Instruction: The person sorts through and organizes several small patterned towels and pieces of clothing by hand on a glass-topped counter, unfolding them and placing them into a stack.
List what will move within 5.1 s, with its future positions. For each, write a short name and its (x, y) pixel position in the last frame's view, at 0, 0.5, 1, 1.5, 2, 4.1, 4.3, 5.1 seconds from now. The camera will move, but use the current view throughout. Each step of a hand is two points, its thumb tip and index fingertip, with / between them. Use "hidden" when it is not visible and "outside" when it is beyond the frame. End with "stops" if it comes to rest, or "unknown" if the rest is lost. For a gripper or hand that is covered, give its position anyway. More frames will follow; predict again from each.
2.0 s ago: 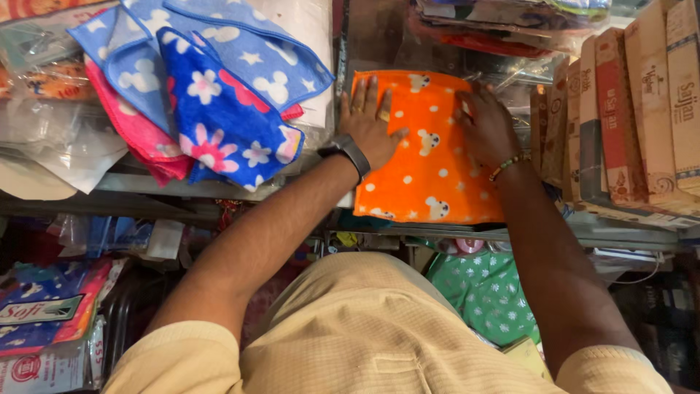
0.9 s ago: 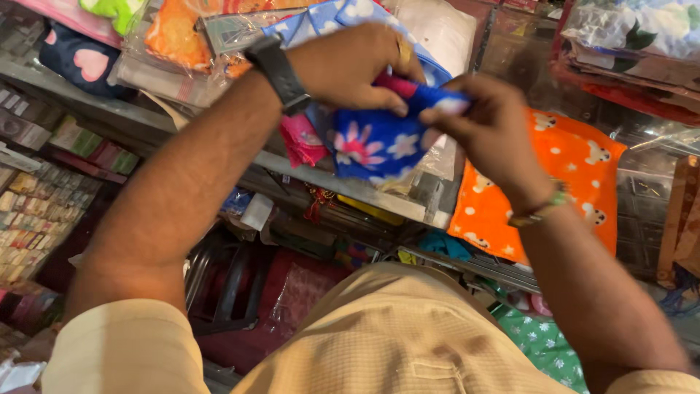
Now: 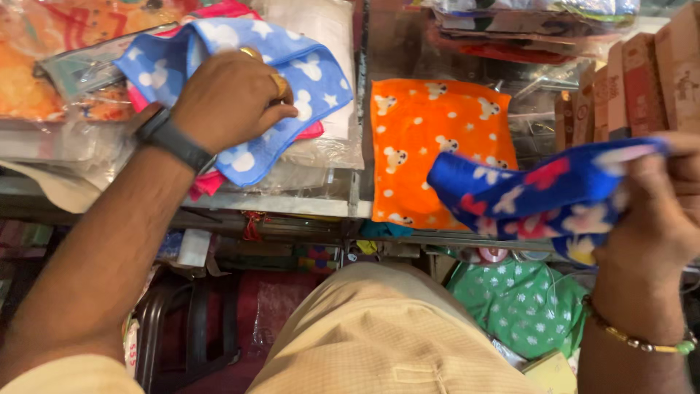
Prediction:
dark blue floral towel: (547, 197) (538, 237) (447, 143) (439, 141) (433, 154) (443, 200) (443, 200) hidden
light blue Mickey and star towel: (257, 93) (224, 91) (224, 91) (224, 91) (224, 91) (474, 70) (506, 20) (374, 211)
left hand: (308, 125)/(306, 98) (415, 218)/(426, 194) (394, 74)/(383, 49) (395, 176)/(392, 154) (401, 187)/(383, 145) unknown
right hand: (662, 156)/(646, 152) (661, 192)/(646, 193) (521, 77)/(517, 82) (494, 169)/(516, 132) (472, 184)/(499, 144) (630, 4)/outside (630, 52)/(612, 36) (492, 207)/(497, 175)

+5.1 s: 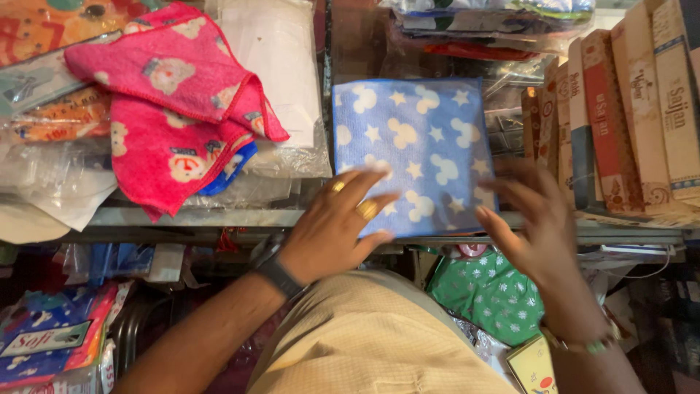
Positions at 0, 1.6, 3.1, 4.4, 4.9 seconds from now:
pink teddy bear towel: (175, 77) (438, 150) (408, 157) stops
pink teddy bear towel: (170, 159) (170, 159) (144, 107) (145, 75) (271, 56)
left hand: (388, 234)/(391, 195) (307, 85)/(305, 85) (232, 168)/(215, 140) (137, 77)/(126, 58) unknown

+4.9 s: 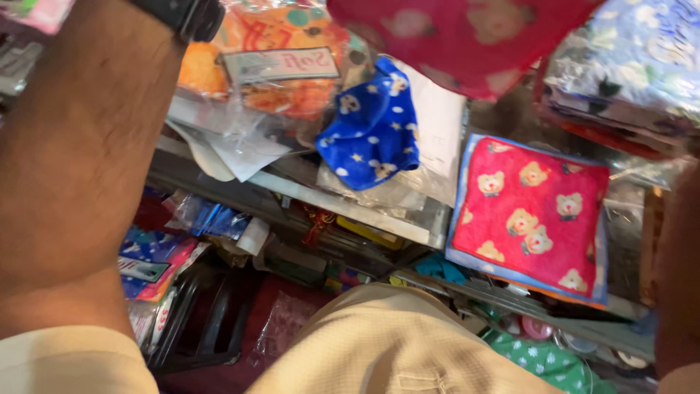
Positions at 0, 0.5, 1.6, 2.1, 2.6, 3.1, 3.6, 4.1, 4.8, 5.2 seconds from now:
pink teddy bear towel: (481, 84) (620, 104) (517, 205) (460, 247) stops
royal blue bear and star towel: (372, 129) (372, 129) (372, 129) (372, 129) (492, 97) (611, 205) (660, 243) (632, 121) (545, 203) (530, 204)
clear Sofi plastic bag: (279, 66) (279, 66) (279, 66) (279, 66) (279, 66) (360, 123) (465, 151) stops

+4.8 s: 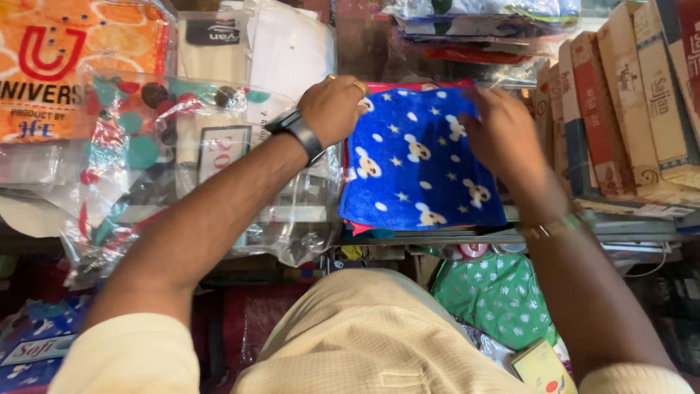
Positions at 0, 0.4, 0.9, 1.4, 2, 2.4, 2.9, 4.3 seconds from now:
royal blue bear and star towel: (421, 159) (416, 161) (388, 178) stops
clear Sofi plastic bag: (208, 164) (208, 164) (90, 280) (225, 74) (243, 85) (336, 151) (336, 151) hidden
left hand: (368, 115)/(365, 107) (348, 101)/(354, 99) (320, 151)/(325, 128) (46, 224)/(13, 205) (61, 49)/(59, 47) (306, 154)/(305, 137) (105, 135)/(108, 130) outside
right hand: (464, 119)/(466, 99) (456, 97)/(460, 77) (259, 131)/(249, 109) (360, 85)/(359, 65) (361, 108)/(352, 76) (391, 133)/(399, 100) (294, 241)/(277, 207) (216, 131)/(176, 107)

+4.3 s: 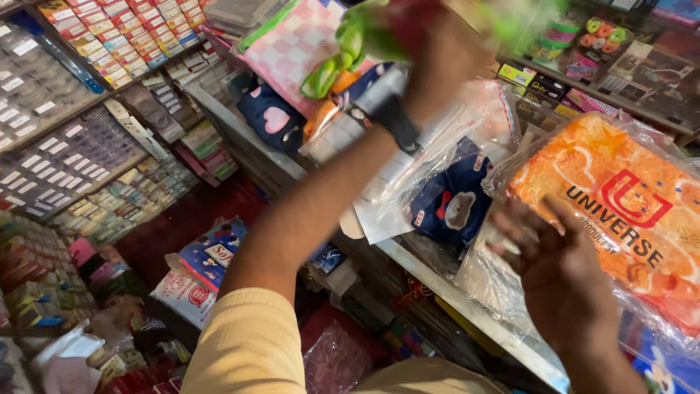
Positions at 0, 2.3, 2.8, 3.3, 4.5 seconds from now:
orange Universe towel packet: (612, 208) (612, 208) (612, 208) (576, 172) (542, 145)
green towel with white hearts: (481, 22) hidden outside (662, 367) (662, 367)
pink teddy bear towel: (410, 24) (561, 317) (561, 317) (529, 299) (491, 226)

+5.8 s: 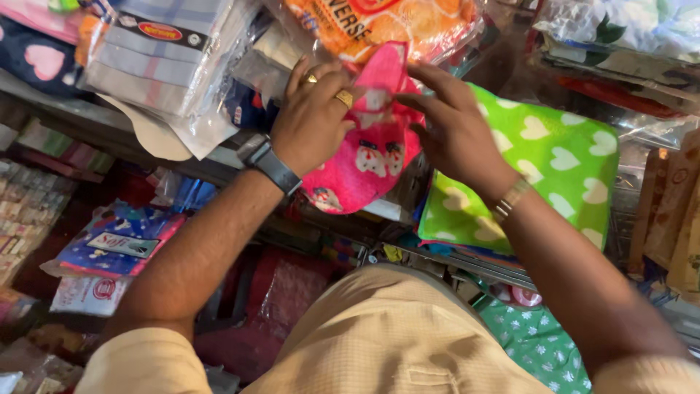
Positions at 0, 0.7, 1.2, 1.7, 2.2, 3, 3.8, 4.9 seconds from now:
pink teddy bear towel: (366, 137) (373, 170) (559, 174) (528, 170) (528, 179) (491, 170) stops
left hand: (354, 122)/(361, 96) (349, 141)/(353, 126) (487, 71)/(481, 66) (498, 104)/(495, 63) (461, 220)/(467, 182) (397, 235)/(407, 204) (171, 55)/(168, 63) unknown
right hand: (420, 132)/(409, 100) (429, 142)/(436, 119) outside (619, 129)/(638, 128) (581, 245)/(597, 229) (493, 193)/(521, 150) (455, 204)/(462, 162) (447, 170)/(457, 96)

